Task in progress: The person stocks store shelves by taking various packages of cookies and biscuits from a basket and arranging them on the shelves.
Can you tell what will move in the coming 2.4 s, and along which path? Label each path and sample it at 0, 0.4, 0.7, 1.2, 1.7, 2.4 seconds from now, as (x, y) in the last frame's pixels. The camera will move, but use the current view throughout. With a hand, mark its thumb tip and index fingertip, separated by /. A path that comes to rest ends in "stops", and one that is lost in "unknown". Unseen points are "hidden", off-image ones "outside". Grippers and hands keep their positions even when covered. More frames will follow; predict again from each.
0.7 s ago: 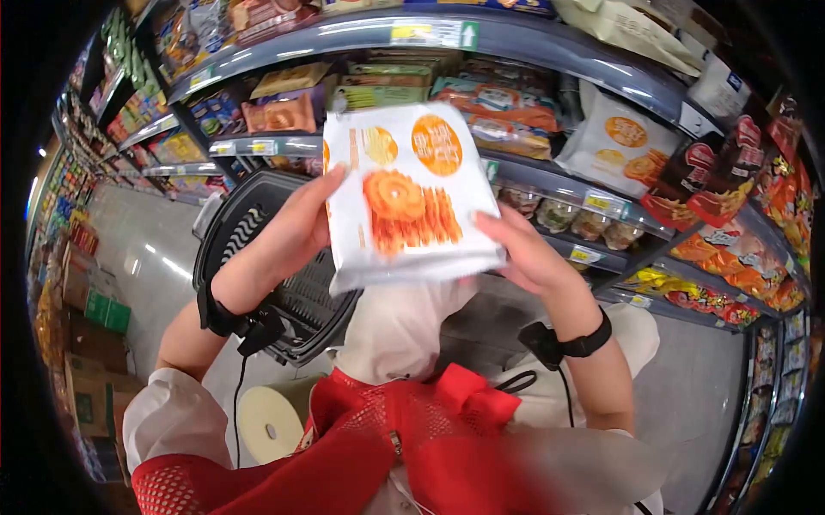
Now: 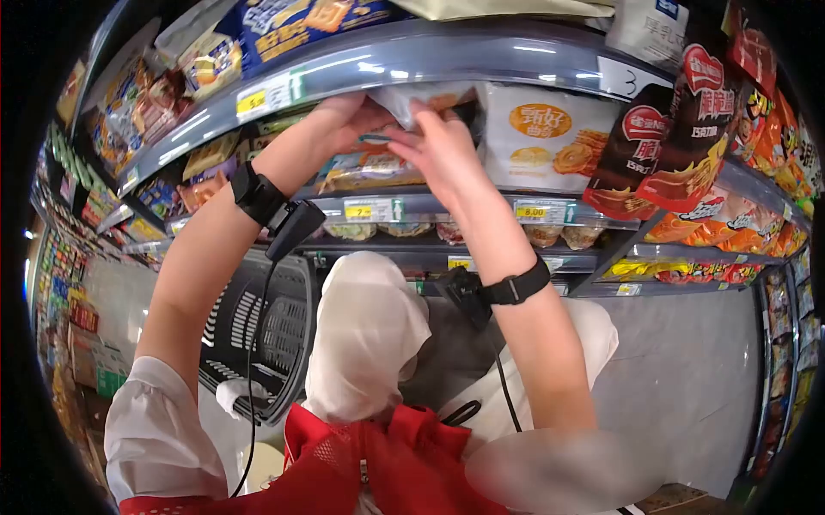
left hand: (375, 73)/(391, 82) (395, 57)/(389, 50) (412, 54)/(406, 50) (416, 66)/(409, 60) (363, 93)/(360, 86) (279, 424)/(268, 405)
right hand: (410, 101)/(406, 106) (432, 146)/(432, 140) (478, 186)/(470, 177) (496, 215)/(488, 204) (463, 213)/(454, 205) (369, 241)/(367, 243)

